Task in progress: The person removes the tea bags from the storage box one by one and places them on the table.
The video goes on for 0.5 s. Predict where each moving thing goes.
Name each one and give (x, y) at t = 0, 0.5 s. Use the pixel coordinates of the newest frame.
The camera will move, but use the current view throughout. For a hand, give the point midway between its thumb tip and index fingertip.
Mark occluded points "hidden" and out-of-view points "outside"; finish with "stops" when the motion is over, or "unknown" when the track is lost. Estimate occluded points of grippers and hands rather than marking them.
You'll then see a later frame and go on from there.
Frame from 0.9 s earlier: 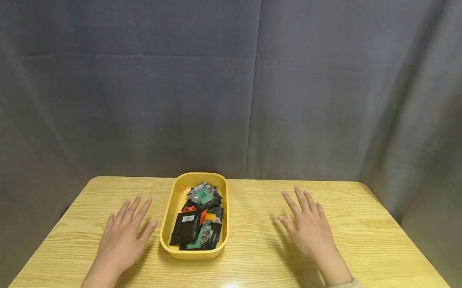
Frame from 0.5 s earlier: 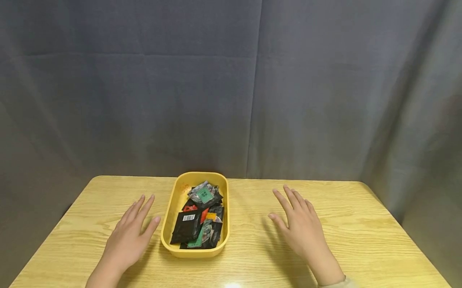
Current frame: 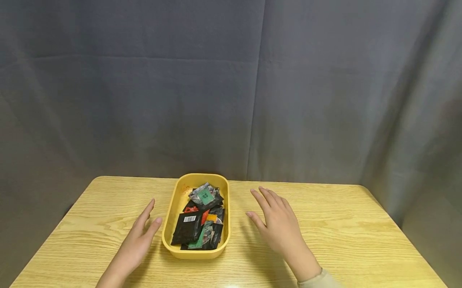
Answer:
right hand: (249, 198) (215, 202)

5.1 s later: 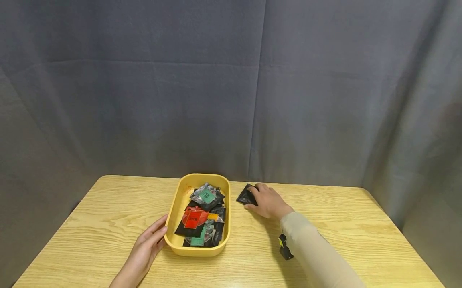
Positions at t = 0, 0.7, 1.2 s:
right hand: (247, 194) (244, 186) (227, 183)

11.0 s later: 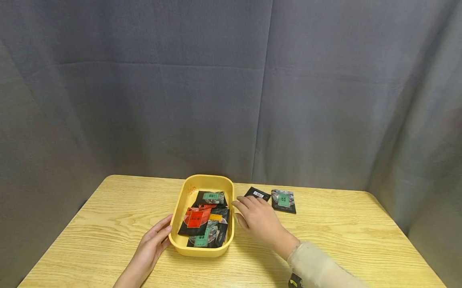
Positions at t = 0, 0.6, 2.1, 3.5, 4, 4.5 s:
red and black tea bag: (195, 221) (195, 221) (188, 221) (186, 219) (192, 217) (200, 210)
right hand: (235, 204) (212, 212) (192, 223) (195, 214) (200, 211) (209, 208)

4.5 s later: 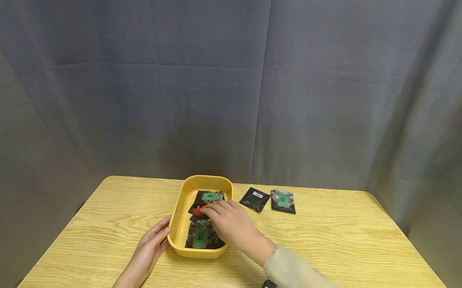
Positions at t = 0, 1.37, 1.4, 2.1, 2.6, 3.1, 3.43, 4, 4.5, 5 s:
red and black tea bag: (199, 211) (253, 204) (255, 203) (281, 203) (292, 200) (301, 200) (302, 200) (303, 203) (303, 204) (307, 206)
right hand: (208, 209) (260, 202) (261, 202) (282, 199) (294, 197) (302, 196) (302, 197) (302, 203) (299, 204) (294, 202)

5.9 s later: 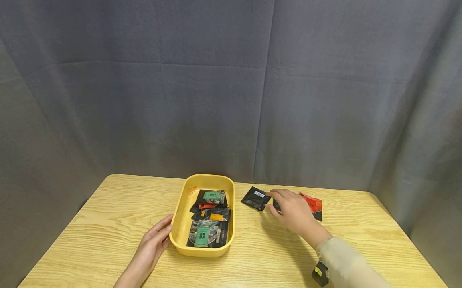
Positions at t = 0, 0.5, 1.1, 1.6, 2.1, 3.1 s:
right hand: (266, 197) (247, 194) (230, 190) (214, 195) (210, 196) (213, 191)

